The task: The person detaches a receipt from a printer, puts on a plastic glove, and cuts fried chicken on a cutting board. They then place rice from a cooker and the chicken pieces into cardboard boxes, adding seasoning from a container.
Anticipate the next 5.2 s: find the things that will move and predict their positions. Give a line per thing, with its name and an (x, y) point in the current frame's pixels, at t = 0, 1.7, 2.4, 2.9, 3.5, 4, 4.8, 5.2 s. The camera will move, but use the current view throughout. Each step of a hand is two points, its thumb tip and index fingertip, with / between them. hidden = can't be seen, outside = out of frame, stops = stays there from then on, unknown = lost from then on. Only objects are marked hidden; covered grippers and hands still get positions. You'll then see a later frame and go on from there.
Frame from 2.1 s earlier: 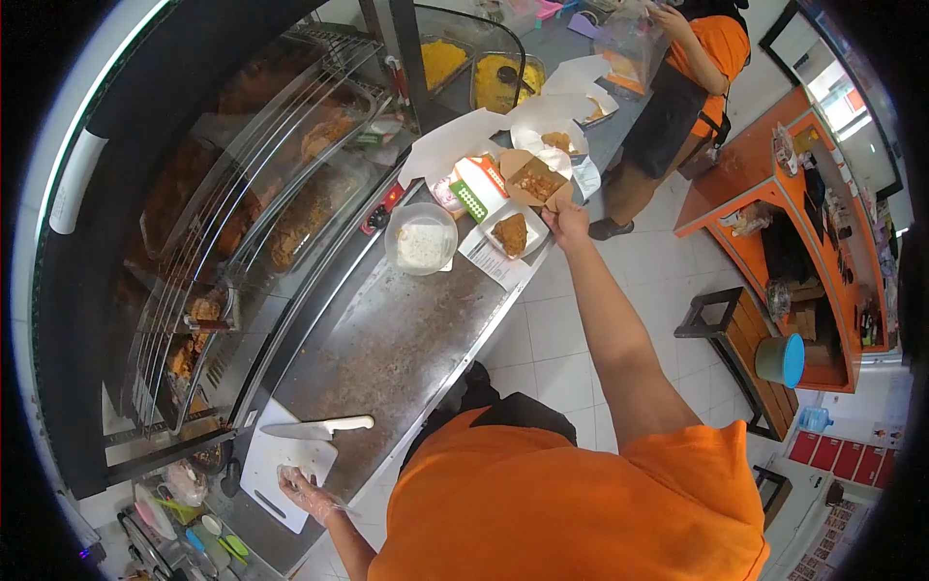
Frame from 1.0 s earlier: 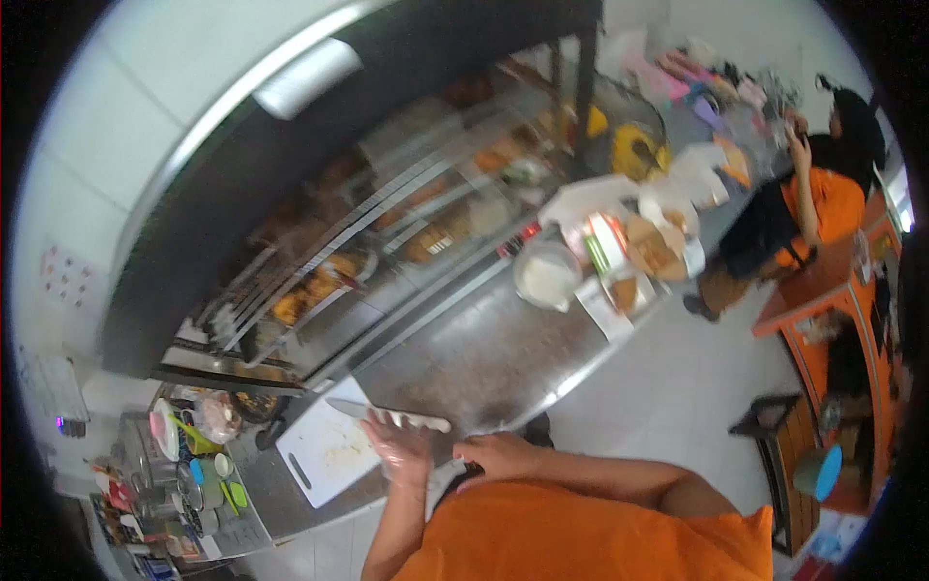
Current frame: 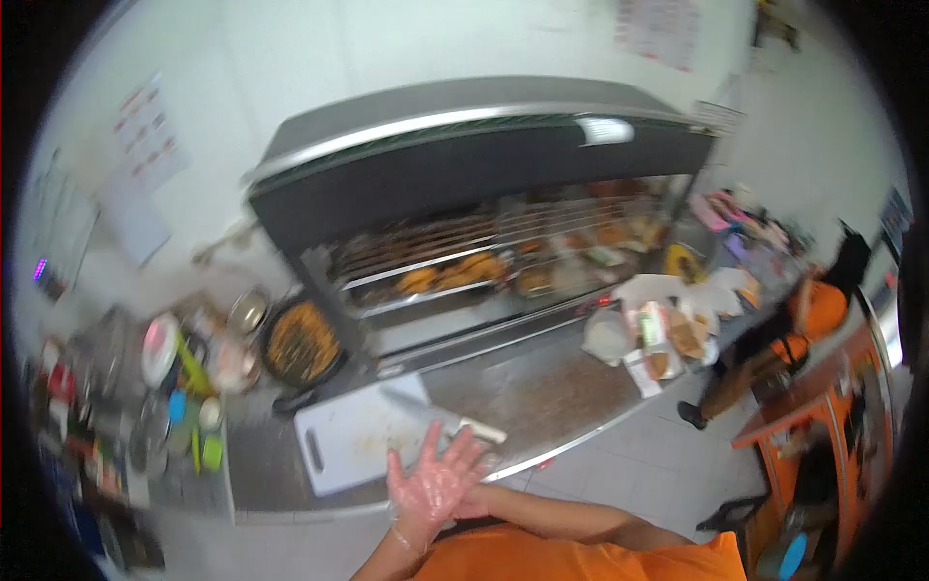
left hand: (383, 451)/(428, 421) outside (116, 546)/(119, 548) (84, 473)/(86, 475) (80, 413)/(80, 414) (74, 400)/(77, 398) stops
right hand: (425, 476)/(410, 492) (129, 547)/(127, 544) (101, 506)/(103, 504) (70, 464)/(72, 463) (70, 404)/(68, 395) (76, 398)/(76, 393) stops

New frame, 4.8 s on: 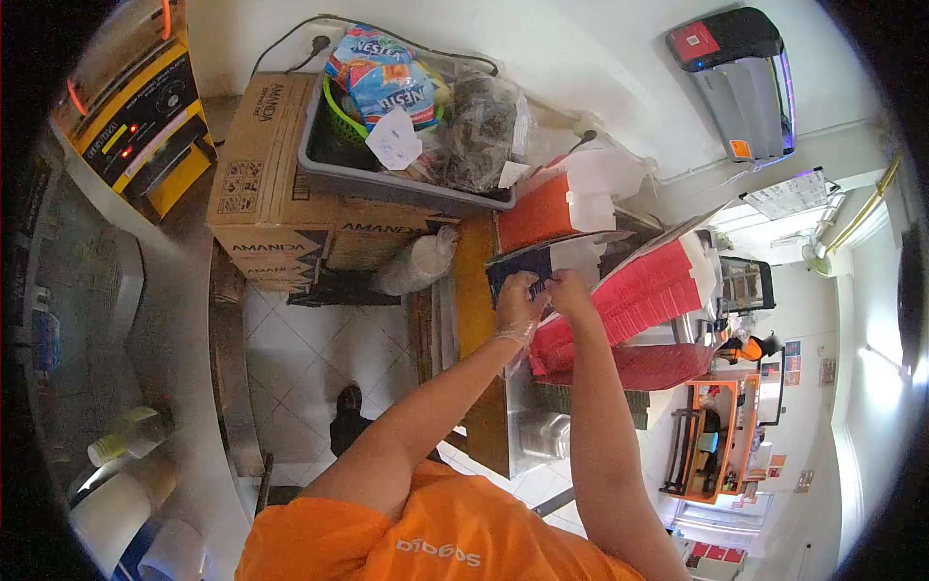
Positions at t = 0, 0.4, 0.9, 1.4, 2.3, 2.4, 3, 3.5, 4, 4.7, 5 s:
blue takeaway box with white interior: (523, 273) (524, 272) (526, 272) (569, 254) (603, 266) (606, 268) (627, 284) (616, 282) (658, 283) (711, 534) (667, 540)
left hand: (546, 294)/(533, 280) (543, 291)/(534, 278) (543, 291)/(532, 278) (539, 288)/(537, 276) (595, 319)/(595, 286) (585, 320)/(584, 286) (615, 337)/(621, 292) (611, 334)/(628, 295) (584, 325)/(588, 297) (627, 498)/(634, 470) (638, 553)/(666, 533)
right hand: (544, 286)/(547, 283) (547, 286)/(553, 280) (547, 287)/(555, 282) (592, 267)/(600, 257) (609, 288)/(615, 276) (613, 285)/(623, 273) (604, 290)/(604, 287) (593, 286)/(600, 280) (648, 296)/(664, 275) (682, 565)/(693, 551) (639, 537)/(641, 529)

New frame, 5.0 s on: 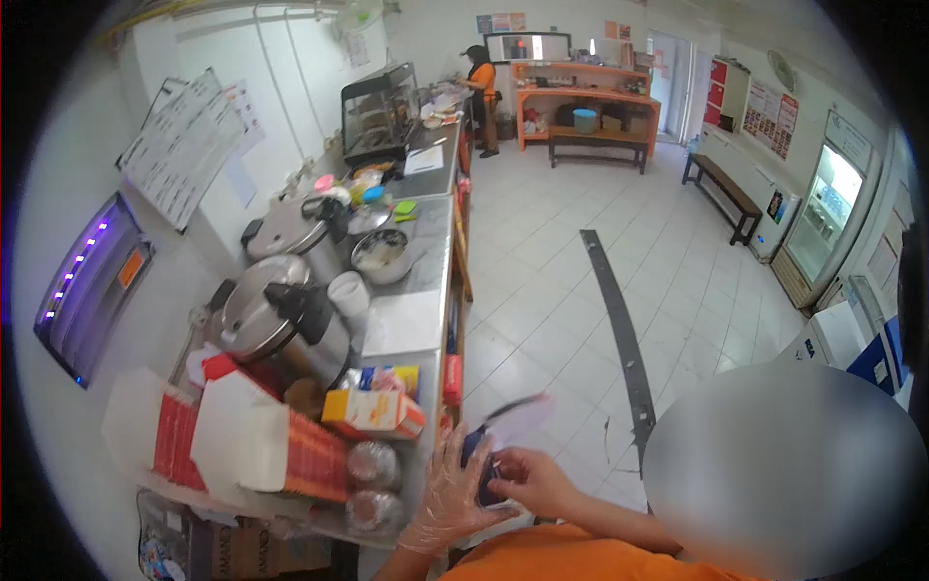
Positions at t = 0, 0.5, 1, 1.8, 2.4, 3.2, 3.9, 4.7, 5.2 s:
blue takeaway box with white interior: (489, 462) (511, 363) (524, 239) (472, 174) (442, 141) (420, 126) stops
blue takeaway box with white interior: hidden hidden hidden hidden (435, 102) (433, 97) (422, 117) stops
left hand: (515, 501)/(491, 440) (535, 342)/(517, 307) (521, 206)/(515, 189) (479, 139)/(467, 134) (439, 127)/(425, 126) (439, 116)/(428, 118) (418, 139)/(418, 142) (479, 160)/(479, 169) (400, 163)/(395, 177)
right hand: (491, 485)/(489, 465) (515, 331)/(505, 337) (521, 205)/(516, 209) (467, 149)/(465, 151) (440, 113)/(438, 115) (438, 118)/(436, 120) (435, 125)/(433, 125) (425, 134)/(422, 129) (429, 161)/(425, 160)

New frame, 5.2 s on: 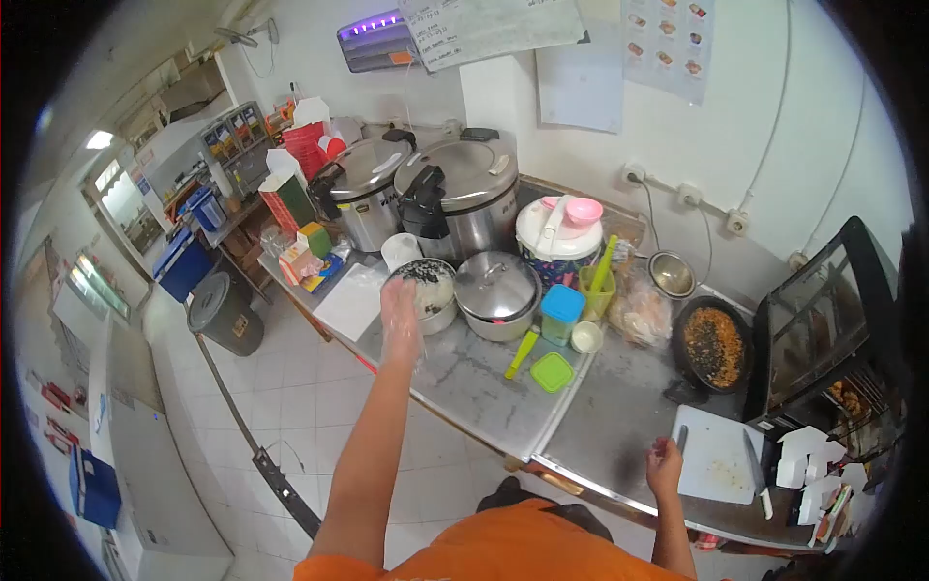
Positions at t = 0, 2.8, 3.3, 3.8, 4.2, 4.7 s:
rice cooker lid: (462, 167) hidden hidden (491, 86) (487, 101) (456, 117)

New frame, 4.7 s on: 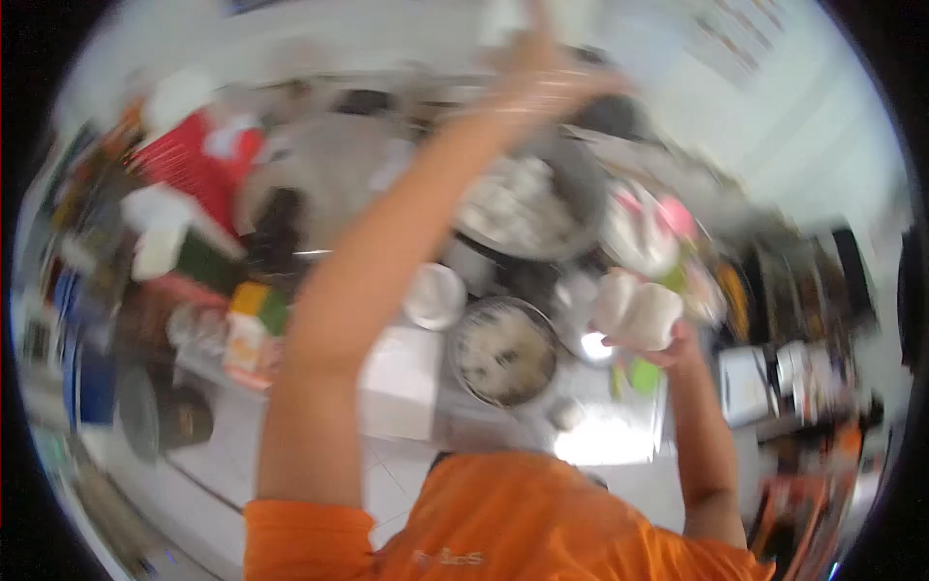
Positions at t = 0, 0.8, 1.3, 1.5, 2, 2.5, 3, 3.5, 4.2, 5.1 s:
rice cooker lid: (559, 94) (592, 200) hidden hidden hidden hidden hidden hidden hidden hidden
paper-wrapped rice ball: (565, 414) (577, 424) (708, 429) (745, 427) (800, 381) (779, 374) stops
paper-wrapped rice ball: (653, 315) (702, 545) (740, 514) (766, 495) (807, 457) (797, 404) stops
paper-wrapped rice ball: (615, 302) (710, 532) (750, 502) (776, 480) (812, 441) (797, 400) (805, 382) (812, 365) (794, 372) (794, 372)
left hand: (629, 101)/outside (579, 444)/(588, 410) (695, 460)/(694, 439) (745, 437)/(748, 426) (800, 387)/(804, 380) (783, 386)/(783, 379) (789, 382)/(786, 369) (831, 360)/(835, 354) (838, 297)/(840, 287) (844, 334)/(847, 328)
right hand: (671, 331)/(619, 276) (717, 551)/(710, 526) (753, 519)/(745, 497) (775, 499)/(774, 474) (816, 457)/(810, 441) (801, 397)/(793, 394) (802, 396)/(795, 401) (811, 370)/(810, 359) (826, 383)/(824, 374) (787, 408)/(787, 400)

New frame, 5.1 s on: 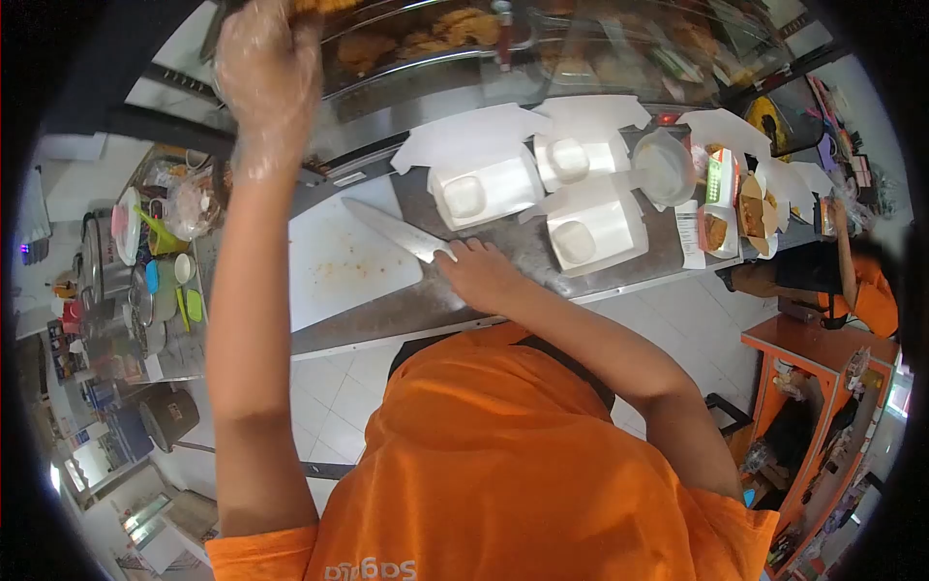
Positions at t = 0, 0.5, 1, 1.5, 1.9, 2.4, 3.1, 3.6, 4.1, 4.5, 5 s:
white-handled kitchen knife: (412, 238) (396, 246) (362, 263) (325, 265) (325, 249) (314, 256) (320, 259) (312, 273) (354, 241) (384, 236) (433, 255)
fried chicken piece: (308, 9) (273, 311) (269, 309) (313, 288) (316, 286) (316, 284) (317, 274) (315, 273) (303, 276) (322, 280) (455, 196)
left hand: (312, 9)/outside (276, 313)/(277, 307) (271, 317)/(264, 305) (304, 306)/(300, 292) (308, 305)/(306, 292) (311, 300)/(308, 286) (316, 300)/(310, 294) (310, 296)/(302, 291) (307, 310)/(302, 269) (319, 289)/(333, 274) (458, 206)/(467, 188)
right hand: (454, 280)/(448, 258) (413, 303)/(421, 286) (372, 309)/(380, 299) (337, 304)/(341, 293) (340, 285)/(344, 278) (324, 296)/(332, 287) (334, 293)/(341, 285) (323, 308)/(331, 299) (370, 284)/(382, 275) (423, 295)/(443, 280) (574, 351)/(586, 343)

